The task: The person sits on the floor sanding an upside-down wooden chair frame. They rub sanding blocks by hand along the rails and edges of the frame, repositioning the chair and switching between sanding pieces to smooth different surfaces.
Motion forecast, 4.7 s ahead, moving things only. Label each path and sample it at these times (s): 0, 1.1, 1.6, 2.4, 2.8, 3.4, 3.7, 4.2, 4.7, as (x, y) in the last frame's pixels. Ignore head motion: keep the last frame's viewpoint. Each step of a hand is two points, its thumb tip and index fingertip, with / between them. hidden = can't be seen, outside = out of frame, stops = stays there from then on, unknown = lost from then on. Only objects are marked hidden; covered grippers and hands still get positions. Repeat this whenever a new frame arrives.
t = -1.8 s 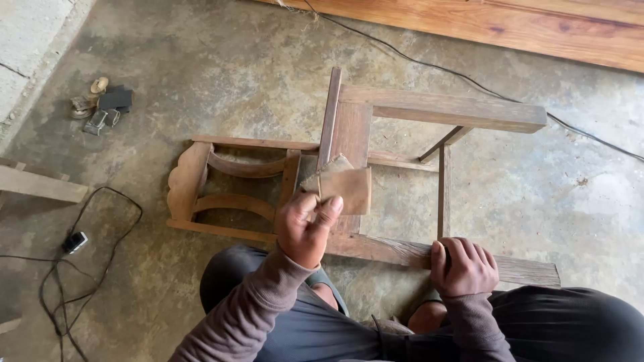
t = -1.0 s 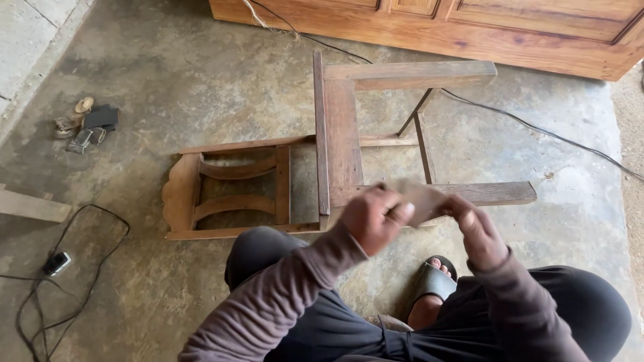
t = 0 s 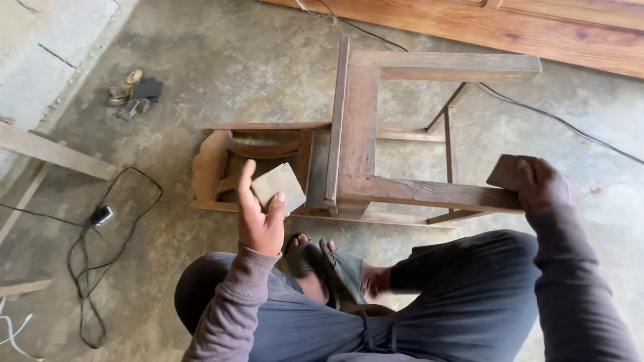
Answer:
flat brown sandpaper piece: (510, 173) (518, 192) (519, 191) (523, 193) (524, 196) (533, 191) (532, 193) (528, 212) (520, 212)
folded tan sanding pad: (279, 190) (372, 171) (374, 168) (374, 169) (372, 169) (377, 181) (375, 193) (373, 189) (367, 185)
left hand: (282, 195)/(259, 165) (378, 178)/(376, 156) (383, 183)/(380, 153) (385, 187)/(385, 160) (385, 190)/(385, 161) (376, 199)/(381, 171) (378, 208)/(381, 181) (373, 203)/(378, 177) (369, 202)/(373, 175)
right hand: (520, 164)/(524, 168) (526, 186)/(538, 199) (530, 188)/(539, 196) (531, 187)/(537, 207) (536, 192)/(538, 211) (545, 188)/(545, 205) (543, 185)/(544, 189) (539, 205)/(540, 225) (529, 211)/(533, 233)

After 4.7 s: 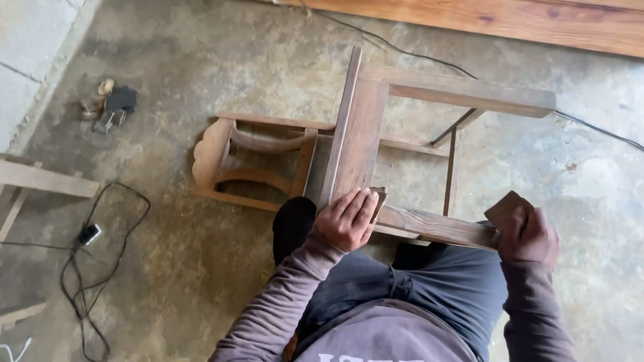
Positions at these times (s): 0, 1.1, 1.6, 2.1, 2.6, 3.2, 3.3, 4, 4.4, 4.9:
folded tan sanding pad: (368, 202) (351, 197) (353, 194) (351, 191) (348, 183) (347, 187) (347, 188) (354, 184) (353, 195) (353, 191)
left hand: (371, 219)/(374, 193) (355, 208)/(358, 189) (357, 206)/(359, 188) (355, 204)/(358, 184) (352, 192)/(354, 174) (351, 198)/(354, 180) (351, 198)/(353, 180) (358, 192)/(363, 173) (360, 207)/(363, 189) (361, 204)/(362, 184)

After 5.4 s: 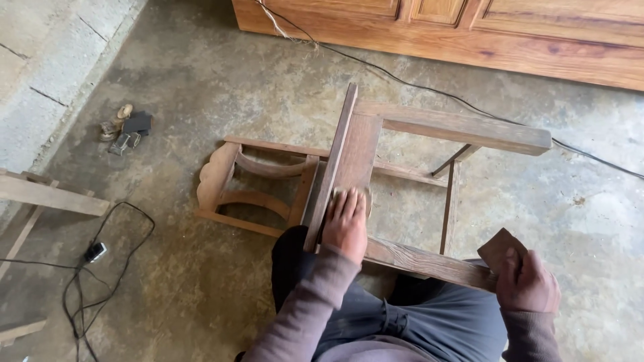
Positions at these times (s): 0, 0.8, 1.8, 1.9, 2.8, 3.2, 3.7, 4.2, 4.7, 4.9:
wooden chair frame: (357, 173) (352, 174) (354, 180) (355, 183) (354, 176) (350, 185) (355, 176) stops
folded tan sanding pad: (352, 201) (342, 230) (353, 181) (358, 166) (360, 156) (343, 242) (352, 214) (360, 190) (348, 215) (348, 213)
left hand: (358, 212)/(360, 193) (346, 239)/(350, 221) (357, 191)/(357, 173) (362, 173)/(361, 156) (365, 169)/(363, 153) (352, 257)/(351, 233) (357, 226)/(358, 208) (364, 197)/(361, 179) (355, 232)/(351, 212) (355, 228)/(350, 209)
right hand: (510, 251)/(519, 271) (508, 253)/(518, 272) (504, 263)/(513, 267) (506, 263)/(515, 269) (512, 249)/(523, 264) (515, 246)/(518, 250) (511, 246)/(516, 247) (511, 246)/(521, 255) stops

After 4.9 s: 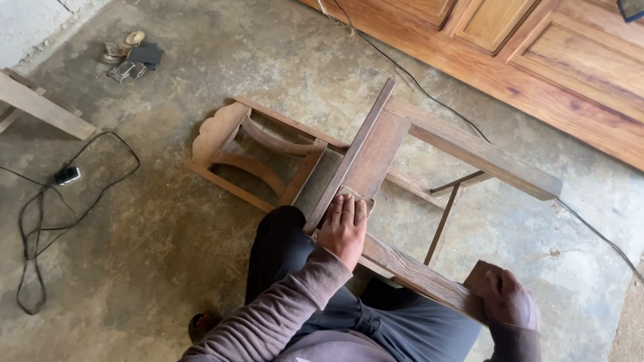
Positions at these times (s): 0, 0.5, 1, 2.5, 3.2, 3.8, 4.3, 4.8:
folded tan sanding pad: (355, 202) (367, 174) (375, 162) (380, 153) (385, 146) (381, 158) (363, 194) (372, 175)
left hand: (357, 218)/(358, 199) (369, 184)/(368, 168) (379, 170)/(377, 151) (380, 167)/(379, 146) (387, 160)/(386, 138) (384, 166)/(383, 146) (361, 206)/(364, 185) (371, 187)/(371, 166)

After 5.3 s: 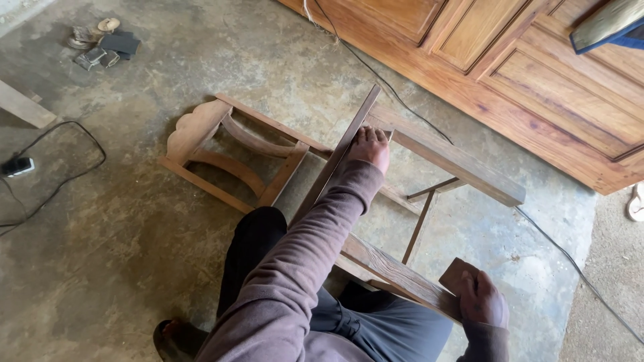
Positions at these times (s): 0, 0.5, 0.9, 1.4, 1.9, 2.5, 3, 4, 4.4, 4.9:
flat brown sandpaper piece: (458, 277) (459, 278) (462, 277) (457, 279) (315, 273) (271, 218) (276, 217) stops
folded tan sanding pad: (377, 134) (377, 136) (355, 176) (361, 176) (349, 180) (336, 200) (346, 200) (347, 199) (346, 200) (340, 199)
left hand: (378, 144)/(375, 127) (379, 147)/(374, 129) (353, 186)/(352, 170) (363, 191)/(361, 167) (313, 281)/(322, 270) (269, 228)/(268, 223) (274, 227)/(270, 219) (275, 226)/(273, 222) (274, 225)/(270, 217) (277, 225)/(274, 216)
right hand: (466, 273)/(470, 284) (467, 274)/(472, 286) (471, 275)/(474, 286) (471, 286)/(464, 285) (367, 268)/(366, 256) (332, 224)/(327, 197) (340, 201)/(373, 185) (340, 206)/(367, 198) (339, 202)/(363, 183) (328, 219)/(326, 191)

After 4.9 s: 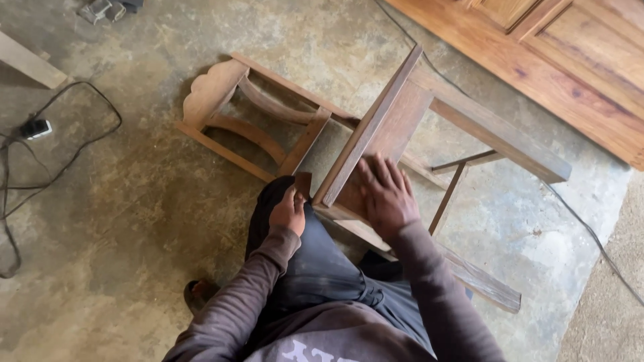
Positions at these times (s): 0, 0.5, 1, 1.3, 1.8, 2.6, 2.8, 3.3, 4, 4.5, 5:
folded tan sanding pad: (375, 169) (374, 161) (374, 169) (362, 185) (365, 180) (364, 179) (366, 179) (359, 192) (359, 197) (365, 179) (363, 188)
right hand: (362, 189)/(360, 160) (363, 183)/(362, 153) (362, 190)/(360, 160) (355, 208)/(359, 180) (364, 194)/(362, 171) (363, 200)/(361, 173) (362, 196)/(361, 170) (364, 203)/(361, 178) (361, 211)/(360, 187) (354, 196)/(359, 166) (355, 202)/(355, 173)

